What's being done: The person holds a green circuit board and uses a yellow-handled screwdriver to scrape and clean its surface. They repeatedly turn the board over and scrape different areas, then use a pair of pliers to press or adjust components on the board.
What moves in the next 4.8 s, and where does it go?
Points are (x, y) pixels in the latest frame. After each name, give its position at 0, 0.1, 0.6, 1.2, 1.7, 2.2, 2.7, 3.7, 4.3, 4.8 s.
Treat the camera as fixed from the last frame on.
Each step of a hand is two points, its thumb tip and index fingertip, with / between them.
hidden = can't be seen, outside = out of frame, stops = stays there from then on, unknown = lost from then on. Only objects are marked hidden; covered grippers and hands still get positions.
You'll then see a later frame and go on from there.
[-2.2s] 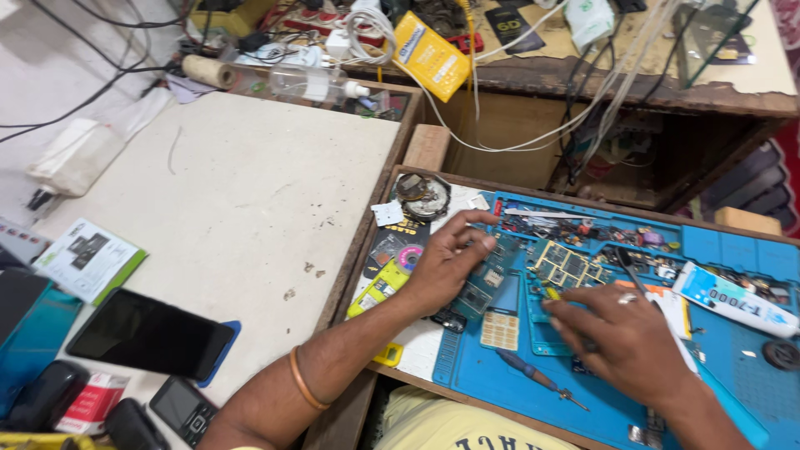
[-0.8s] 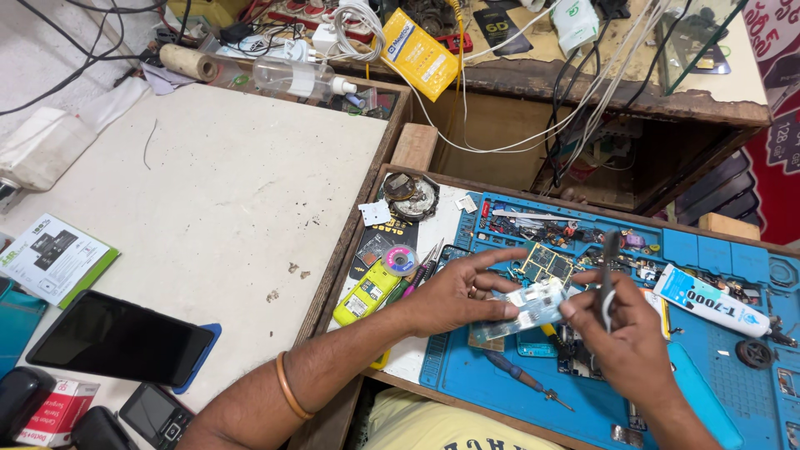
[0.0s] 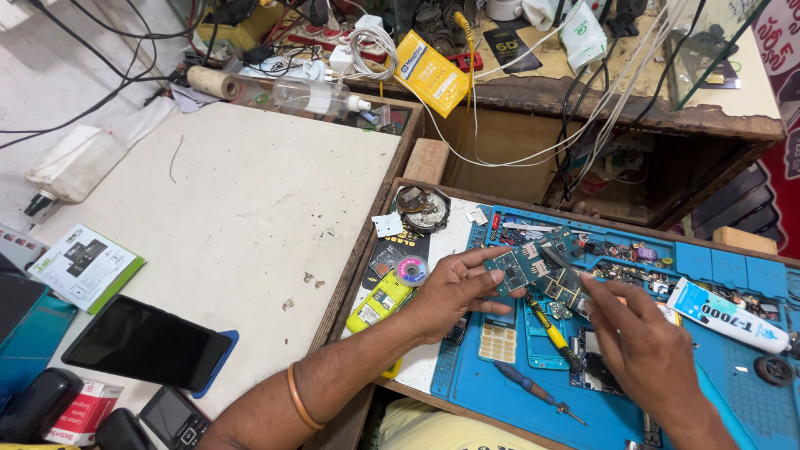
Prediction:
green circuit board: (535, 262) (536, 265) (550, 281) (549, 291) (550, 278) (558, 298) (559, 297) (533, 278) (527, 267) (526, 273)
dark grey and white toothbrush: (582, 283) (574, 292) (568, 315) (563, 322) (551, 327) (554, 318) (551, 319) (575, 308) (583, 307) (584, 316)
left hand: (501, 274)/(511, 248) (502, 276)/(513, 254) (510, 293)/(518, 280) (502, 291)/(519, 274) (498, 277)/(511, 258) (505, 290)/(519, 285) (503, 288)/(519, 275) (487, 276)/(496, 257) (478, 262)/(486, 249) (476, 260)/(487, 247)
right hand: (591, 314)/(586, 277) (578, 322)/(575, 284) (565, 348)/(573, 305) (569, 354)/(568, 313) (565, 367)/(561, 323) (567, 359)/(566, 316) (566, 359)/(564, 318) (585, 355)/(588, 311) (596, 350)/(596, 308) (605, 355)/(597, 314)

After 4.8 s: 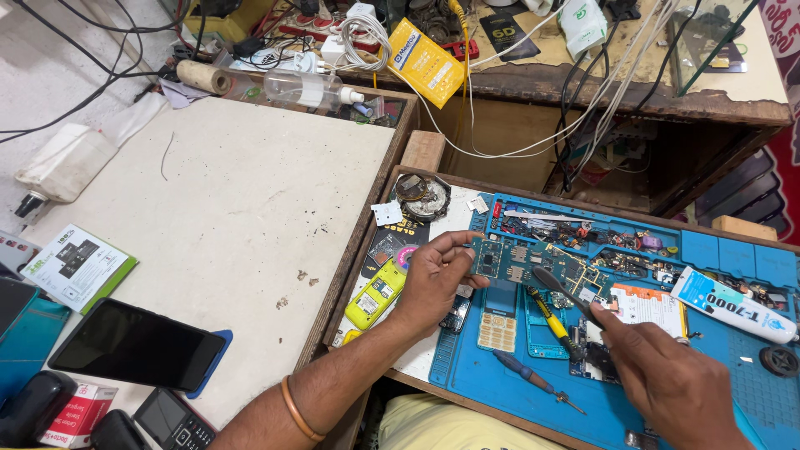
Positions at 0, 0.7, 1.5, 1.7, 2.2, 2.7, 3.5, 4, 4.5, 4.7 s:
green circuit board: (522, 265) (530, 271) (531, 262) (530, 262) (527, 258) (528, 259) (526, 259) (553, 297) (553, 291) (554, 290)
dark grey and white toothbrush: (582, 307) (590, 297) (588, 303) (577, 305) (575, 305) (588, 297) (590, 297) (549, 323) (557, 312) (548, 319)
left hand: (472, 252)/(483, 239) (479, 257)/(488, 243) (479, 257)/(487, 239) (478, 258)/(487, 239) (477, 255)/(485, 237) (476, 254)/(485, 237) (474, 257)/(481, 239) (497, 282)/(511, 267) (500, 286)/(514, 266) (503, 293)/(514, 261)
right hand: (604, 347)/(596, 305) (606, 341)/(604, 299) (606, 343)/(601, 302) (592, 346)/(592, 306) (595, 349)/(588, 304) (603, 338)/(604, 302) (603, 340)/(606, 300) (569, 369)/(557, 318) (576, 353)/(572, 306) (567, 358)/(557, 310)

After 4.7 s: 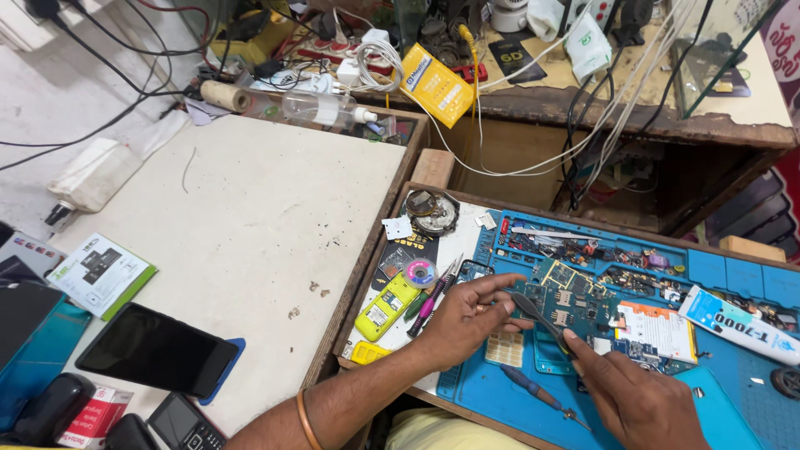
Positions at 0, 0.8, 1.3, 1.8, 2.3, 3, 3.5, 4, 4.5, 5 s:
green circuit board: (564, 307) (560, 312) (536, 285) (546, 301) (533, 279) (539, 298) (529, 278) (558, 316) (559, 330) (562, 331)
dark grey and white toothbrush: (558, 336) (563, 335) (563, 335) (563, 327) (561, 331) (562, 329) (580, 318) (623, 302) (595, 304) (605, 303)
left hand: (513, 309)/(524, 278) (520, 333)/(524, 281) (512, 318)/(504, 272) (518, 329)/(510, 283) (517, 320)/(505, 275) (520, 331)/(509, 286) (508, 306)/(495, 263) (514, 323)/(520, 283) (517, 334)/(527, 292) (518, 330)/(532, 296)
right hand: (576, 377)/(567, 327) (577, 373)/(576, 329) (582, 374)/(577, 338) (578, 367)/(580, 329) (575, 370)/(573, 329) (575, 367)/(576, 326) (595, 356)/(598, 325) (627, 351)/(633, 316) (583, 370)/(599, 326) (584, 371)/(605, 324)

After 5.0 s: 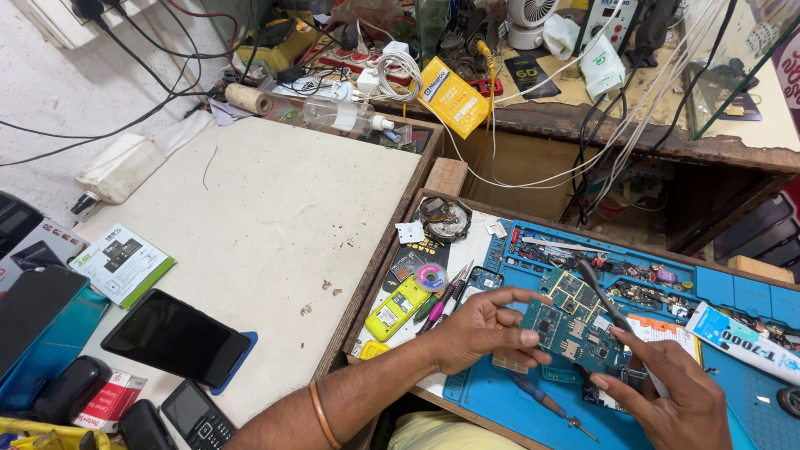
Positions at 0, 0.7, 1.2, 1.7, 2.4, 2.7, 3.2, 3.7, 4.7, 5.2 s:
green circuit board: (572, 339) (522, 287) (526, 289) (523, 286) (540, 315) (521, 285) (515, 276) (541, 316) (536, 305) (539, 302)
dark grey and white toothbrush: (616, 314) (604, 322) (585, 326) (580, 326) (583, 325) (592, 323) (602, 318) (595, 319) (567, 331) (560, 338)
left hand: (530, 334)/(544, 303) (504, 282)/(514, 286) (508, 284)/(522, 286) (502, 278)/(513, 282) (522, 305)/(531, 308) (503, 280)/(515, 285) (496, 272)/(507, 277) (519, 305)/(530, 307) (515, 294)/(525, 301) (513, 291)/(525, 302)
right hand: (593, 380)/(615, 335) (621, 375)/(612, 339) (603, 370)/(602, 332) (597, 372)/(595, 332) (601, 368)/(602, 329) (610, 370)/(607, 327) (617, 363)/(619, 327) (609, 361)/(613, 324) (589, 372)/(585, 330) (582, 379)/(570, 333)

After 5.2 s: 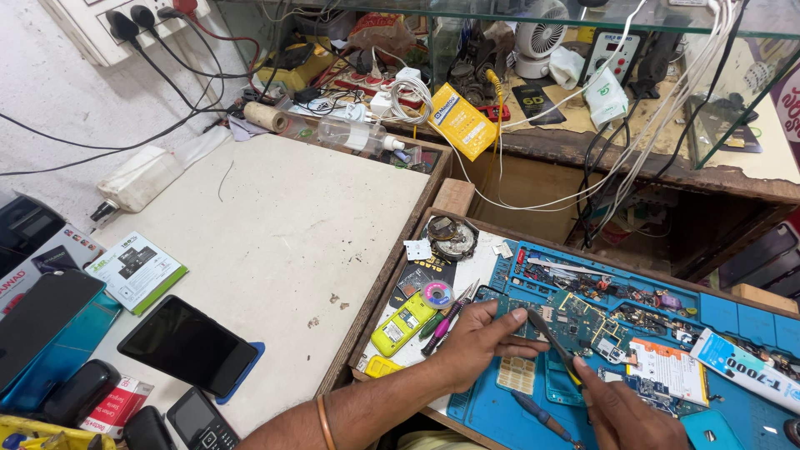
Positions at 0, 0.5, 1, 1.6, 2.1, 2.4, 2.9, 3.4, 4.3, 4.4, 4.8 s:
green circuit board: (545, 321) (551, 316) (559, 323) (541, 295) (532, 281) (535, 280) (540, 284) (556, 313) (558, 322) (544, 311) (532, 301)
dark grey and white toothbrush: (566, 359) (565, 358) (578, 354) (559, 368) (574, 365) (564, 372) (580, 366) (590, 356) (588, 345) (588, 346) (597, 346)
left hand: (520, 310)/(531, 321) (517, 308)/(543, 323) (509, 297)/(544, 322) (522, 324)/(533, 285) (509, 323)/(525, 272) (509, 322)/(524, 272) (512, 327)/(531, 282) (517, 323)/(544, 304) (519, 308)/(542, 310) (506, 294)/(529, 303) (494, 280)/(514, 295)
right hand: (588, 402)/(576, 354) (583, 400)/(578, 354) (595, 395)/(593, 350) (583, 409)/(574, 366) (597, 410)/(591, 367) (583, 413)/(577, 372) (597, 405)/(597, 370) (605, 398)/(604, 362) (602, 394)/(607, 352) (601, 398)/(604, 356) (611, 396)/(613, 352)

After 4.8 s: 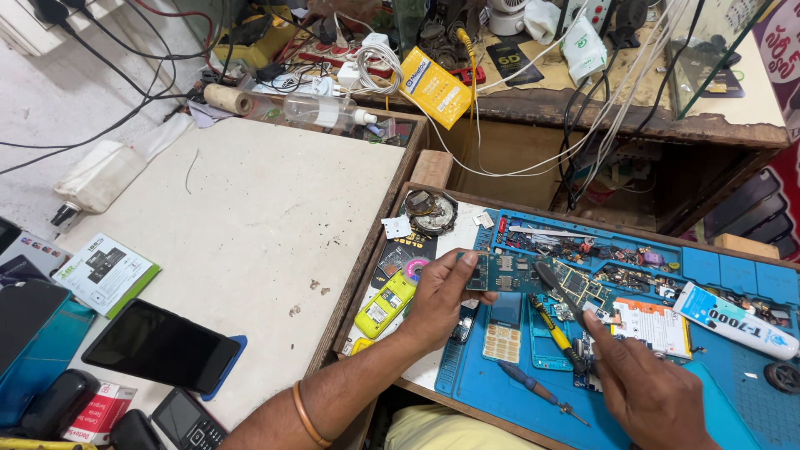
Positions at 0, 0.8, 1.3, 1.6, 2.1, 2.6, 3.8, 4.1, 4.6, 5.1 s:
green circuit board: (509, 273) (566, 326) (575, 338) (567, 340) (554, 336) (551, 330) (562, 335) (564, 333) (557, 339) (550, 342)
dark grey and white toothbrush: (576, 310) (625, 286) (610, 296) (606, 295) (592, 295) (594, 296) (656, 294) (645, 292) (642, 294) (600, 301)
left hand: (469, 255)/(491, 267) (530, 358)/(542, 336) (541, 392)/(544, 356) (539, 354)/(539, 341) (534, 349)/(528, 336) (529, 343)/(537, 315) (529, 348)/(542, 311) (528, 349)/(540, 320) (532, 342)/(537, 327) (527, 332)/(539, 323)
right hand: (593, 358)/(592, 315) (614, 357)/(608, 338) (617, 349)/(598, 347) (605, 353)/(589, 354) (585, 360)/(590, 377) (580, 367)/(573, 348) (580, 379)/(607, 323) (580, 379)/(603, 331) (594, 368)/(598, 340) (602, 355)/(588, 363)

